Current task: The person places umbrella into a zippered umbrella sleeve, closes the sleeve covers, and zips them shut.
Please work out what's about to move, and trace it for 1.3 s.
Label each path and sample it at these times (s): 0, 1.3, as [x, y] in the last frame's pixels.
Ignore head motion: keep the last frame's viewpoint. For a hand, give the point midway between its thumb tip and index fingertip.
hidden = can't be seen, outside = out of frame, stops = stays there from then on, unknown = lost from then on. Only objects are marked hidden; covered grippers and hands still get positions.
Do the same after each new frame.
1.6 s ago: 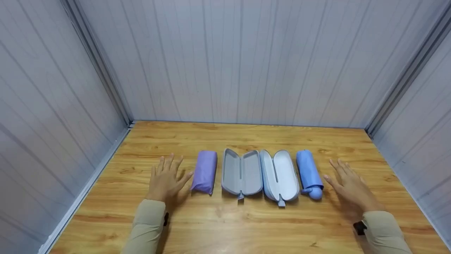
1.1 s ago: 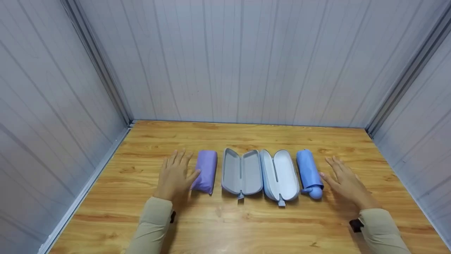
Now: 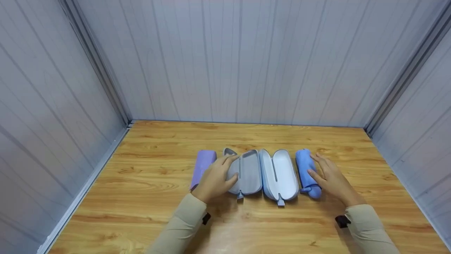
left hand: [236, 163] [264, 158]
right hand: [307, 162] [295, 159]

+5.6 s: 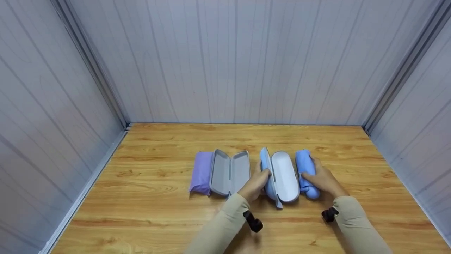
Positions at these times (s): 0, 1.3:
blue folded umbrella: [307, 174] [294, 168]
right hand: [304, 162] [292, 156]

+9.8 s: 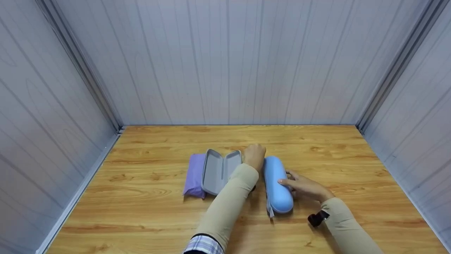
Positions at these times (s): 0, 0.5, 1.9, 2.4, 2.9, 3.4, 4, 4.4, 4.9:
left hand: [257, 152] [260, 151] [267, 156] [268, 166] [265, 164] [265, 165] [268, 167] [270, 169] [271, 170]
right hand: [279, 173] [280, 173] [280, 174] [279, 173] [280, 174] [282, 175] [282, 174] [281, 165] [275, 154]

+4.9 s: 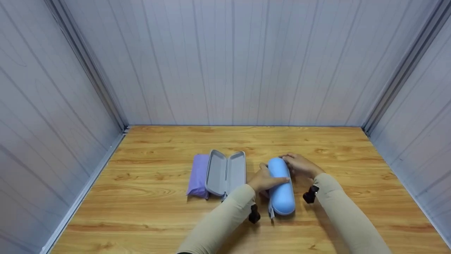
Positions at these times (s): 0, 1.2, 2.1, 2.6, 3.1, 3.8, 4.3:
right hand: [278, 155] [268, 155] [273, 154] [274, 153] [278, 156] [279, 158] [281, 160]

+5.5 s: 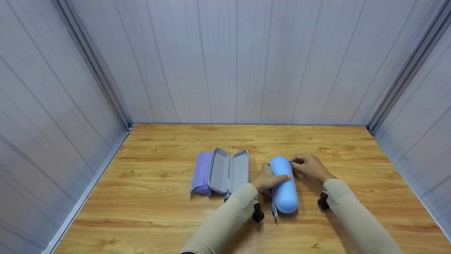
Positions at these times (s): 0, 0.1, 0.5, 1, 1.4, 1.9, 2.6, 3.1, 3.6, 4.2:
right hand: [287, 162] [287, 162] [289, 165] [289, 165] [292, 173] [291, 173] [292, 178] [294, 184] stops

